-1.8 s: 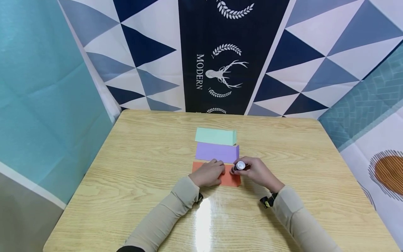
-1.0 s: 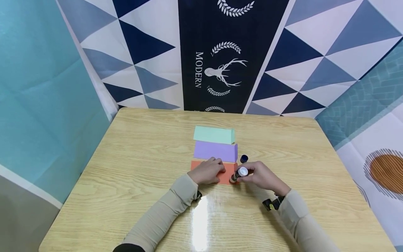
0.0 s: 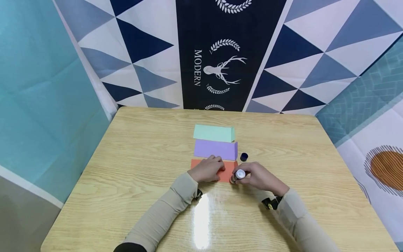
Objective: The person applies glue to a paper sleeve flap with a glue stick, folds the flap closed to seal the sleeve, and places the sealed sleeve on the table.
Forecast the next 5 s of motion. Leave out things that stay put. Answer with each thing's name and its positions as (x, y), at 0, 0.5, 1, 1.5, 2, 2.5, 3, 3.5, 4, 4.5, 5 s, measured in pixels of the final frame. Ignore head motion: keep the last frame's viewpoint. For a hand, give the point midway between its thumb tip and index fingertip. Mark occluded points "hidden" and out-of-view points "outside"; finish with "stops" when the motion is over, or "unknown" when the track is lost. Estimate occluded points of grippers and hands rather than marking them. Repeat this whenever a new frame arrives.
glue stick with white base: (239, 175) (236, 163) (237, 176) (244, 163) (248, 160) (253, 158) stops
left hand: (228, 174) (228, 174) (228, 174) (229, 174) (230, 173) (234, 170) (235, 170) (239, 169) (237, 171) (235, 176) (236, 173)
right hand: (241, 178) (238, 165) (239, 181) (246, 166) (249, 162) (253, 160) stops

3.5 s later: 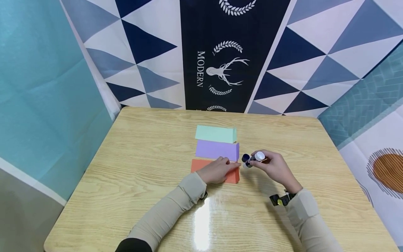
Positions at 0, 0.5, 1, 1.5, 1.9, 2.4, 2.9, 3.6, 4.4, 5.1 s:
left hand: (240, 170) (239, 172) (236, 177) (237, 173) (238, 176) (237, 175) (235, 175) (237, 174) (236, 177) (237, 178)

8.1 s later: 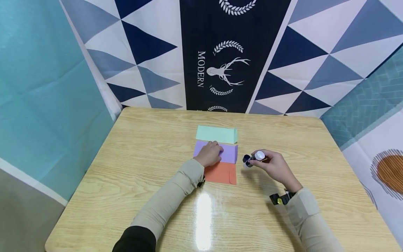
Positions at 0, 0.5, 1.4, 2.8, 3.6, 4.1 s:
glue stick with white base: (256, 157) (257, 156) (255, 153) (235, 143) (234, 148) (236, 152)
right hand: (257, 159) (258, 158) (256, 154) (238, 145) (236, 149) (239, 154)

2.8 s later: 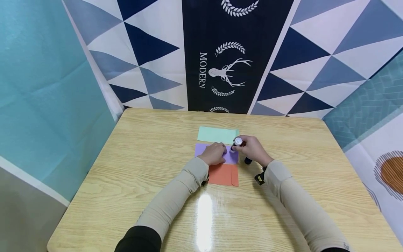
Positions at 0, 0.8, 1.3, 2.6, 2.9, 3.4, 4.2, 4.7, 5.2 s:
glue stick with white base: (237, 143) (235, 149) (238, 153) (235, 152) (234, 144) (234, 150) (235, 144) (236, 152) (242, 148)
right hand: (240, 146) (238, 150) (240, 155) (238, 155) (237, 147) (237, 153) (238, 148) (239, 155) (244, 151)

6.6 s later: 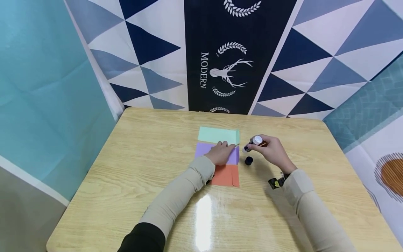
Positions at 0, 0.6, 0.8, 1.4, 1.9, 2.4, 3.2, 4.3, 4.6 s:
left hand: (239, 150) (241, 151) (240, 151) (239, 155) (239, 156) stops

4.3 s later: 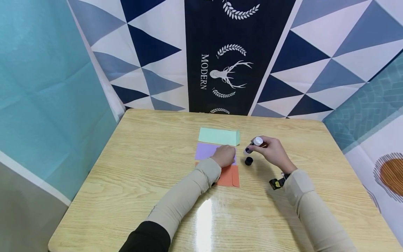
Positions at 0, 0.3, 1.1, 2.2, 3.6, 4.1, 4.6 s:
left hand: (239, 160) (239, 159) (237, 162) (239, 160) (231, 141) (230, 138) (229, 139)

